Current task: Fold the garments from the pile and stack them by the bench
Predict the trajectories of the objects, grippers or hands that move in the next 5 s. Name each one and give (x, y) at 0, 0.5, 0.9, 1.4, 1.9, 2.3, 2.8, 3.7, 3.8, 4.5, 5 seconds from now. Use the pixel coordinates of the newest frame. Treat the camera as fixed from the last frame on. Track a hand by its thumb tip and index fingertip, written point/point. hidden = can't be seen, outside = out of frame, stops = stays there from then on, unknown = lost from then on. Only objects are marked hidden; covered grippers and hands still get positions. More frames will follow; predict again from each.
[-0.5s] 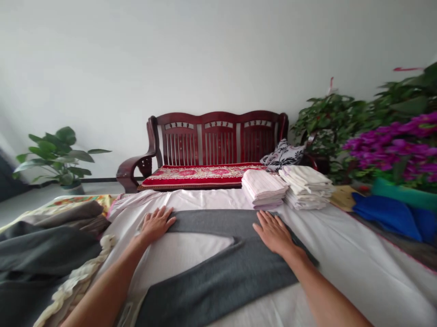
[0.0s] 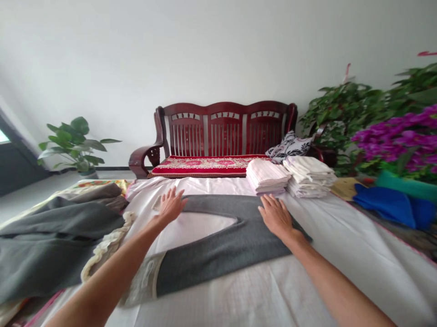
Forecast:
grey leggings with cream cuffs: (244, 229) (244, 229) (247, 222) (244, 221) (241, 223) (241, 225) (242, 224) (242, 224) (242, 224) (242, 224) (258, 222)
left hand: (187, 201)/(185, 192) (216, 226)/(219, 228) (236, 217)/(233, 220) (234, 218)/(232, 215) (222, 239)/(230, 232) (221, 238)/(229, 229) (220, 237)/(227, 229) (202, 316)/(214, 270) (191, 326)/(206, 278) (231, 270)/(237, 270) (253, 239)/(256, 226)
right hand: (260, 207)/(259, 198) (233, 251)/(232, 246) (231, 252)/(234, 254) (238, 249)/(237, 251) (235, 267)/(236, 264) (237, 270)/(238, 272) (228, 275)/(221, 269) (274, 225)/(278, 213) (280, 222)/(285, 212) (299, 222)/(307, 221) (289, 246)/(281, 240)

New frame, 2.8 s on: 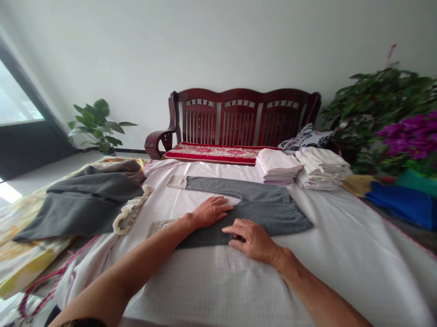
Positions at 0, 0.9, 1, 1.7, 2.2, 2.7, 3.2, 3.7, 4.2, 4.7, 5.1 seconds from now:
grey leggings with cream cuffs: (246, 207) (246, 207) (246, 207) (246, 207) (263, 206) (253, 198) (253, 197) (259, 203) (259, 203) (254, 202) (266, 207)
left hand: (226, 214)/(233, 208) (206, 269)/(218, 238) (198, 273)/(212, 242) (234, 237)/(239, 239) (256, 219)/(261, 208) (256, 217)/(250, 217) (253, 208)/(248, 217) (252, 216)/(259, 215) (258, 231)/(263, 215) (260, 243)/(270, 227) (262, 210)/(264, 205)
right hand: (231, 243)/(225, 238) (277, 210)/(283, 201) (284, 208)/(290, 201) (303, 209)/(311, 209) (290, 228)/(283, 222) (271, 200)/(270, 202) (268, 209)/(263, 209) (298, 221)/(286, 213) (309, 233)/(299, 235) (283, 224)/(277, 210) (294, 187)/(290, 195)

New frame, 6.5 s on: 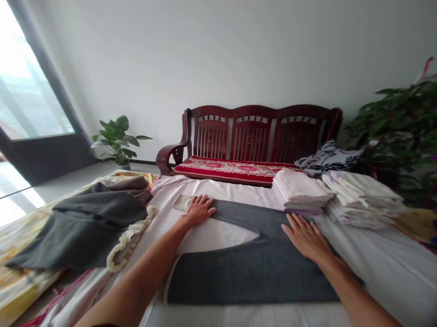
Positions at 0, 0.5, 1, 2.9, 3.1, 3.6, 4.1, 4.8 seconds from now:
grey leggings with cream cuffs: (265, 243) (265, 243) (265, 243) (250, 220) (253, 222) (254, 220) (250, 221) (249, 231)
left hand: (215, 209)/(214, 199) (183, 227)/(185, 225) (136, 297)/(159, 283) (183, 196)/(181, 199) (183, 197)/(182, 198) (183, 196)/(184, 195) (172, 205)/(174, 204) (165, 211)/(167, 215)
right hand: (285, 227)/(286, 217) (296, 230)/(294, 220) (370, 303)/(337, 286) (304, 214)/(306, 216) unknown

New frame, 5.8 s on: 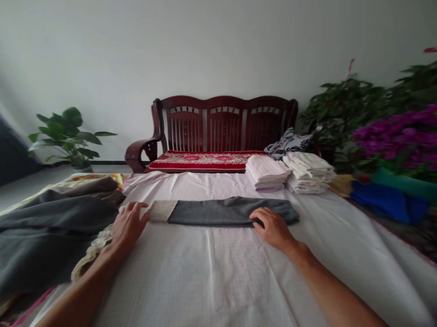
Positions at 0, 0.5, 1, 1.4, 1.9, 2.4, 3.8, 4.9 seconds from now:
grey leggings with cream cuffs: (222, 212) (222, 212) (222, 212) (224, 212) (229, 214) (232, 214) (233, 207) (225, 213)
left hand: (150, 212)/(149, 207) (173, 223)/(177, 208) (173, 222)/(179, 213) (208, 202)/(211, 205) unknown
right hand: (258, 221)/(252, 220) (285, 213)/(275, 214) (297, 218)/(290, 222) (271, 202)/(265, 200) (265, 206)/(262, 199) (265, 206)/(262, 199) (259, 208)/(260, 196) (307, 217)/(304, 212)

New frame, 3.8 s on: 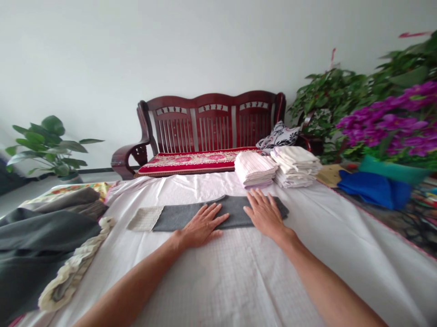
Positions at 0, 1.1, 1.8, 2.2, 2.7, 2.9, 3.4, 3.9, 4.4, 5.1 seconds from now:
grey leggings with cream cuffs: (220, 208) (213, 214) (217, 212) (218, 210) (221, 212) (220, 212) (222, 212) (223, 213) (222, 212) (216, 213)
left hand: (223, 234)/(229, 215) (153, 222)/(160, 219) (141, 222)/(148, 216) (140, 227)/(149, 220) (140, 233)/(154, 224) (145, 230)/(152, 225) (144, 227)/(148, 227) (142, 230)/(147, 228) (136, 231)/(151, 227) (177, 218)/(178, 205)
right hand: (246, 207)/(247, 194) (294, 212)/(291, 206) (281, 216)/(286, 216) (287, 214)/(288, 215) (289, 212)/(287, 207) (253, 219)/(251, 218) (182, 229)/(182, 229) (180, 225)/(181, 229) (184, 220)/(181, 222) (212, 210)/(212, 198)

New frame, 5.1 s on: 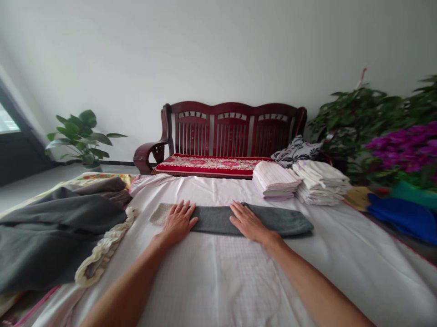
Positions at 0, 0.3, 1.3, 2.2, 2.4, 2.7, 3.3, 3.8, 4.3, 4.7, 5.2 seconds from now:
grey leggings with cream cuffs: (225, 220) (225, 220) (225, 220) (230, 216) (231, 216) (233, 215) (237, 220) (237, 220) (237, 221) (242, 222) (254, 219)
left hand: (195, 218)/(196, 205) (205, 215)/(209, 204) (248, 234)/(252, 219) (249, 233)/(252, 237) (249, 234)/(252, 238) (254, 239)/(259, 231) (260, 258)/(267, 237) (187, 213)/(190, 202) (163, 213)/(159, 211) (178, 193)/(177, 195) (235, 219)/(233, 206)
right hand: (231, 215)/(230, 203) (263, 207)/(261, 196) (305, 210)/(299, 207) (300, 213)/(300, 211) (301, 215)/(301, 213) (300, 217)/(301, 213) (268, 222)/(267, 209) (272, 222)/(271, 209) (273, 220)/(272, 209) (273, 218)/(266, 211) (253, 218)/(246, 210)

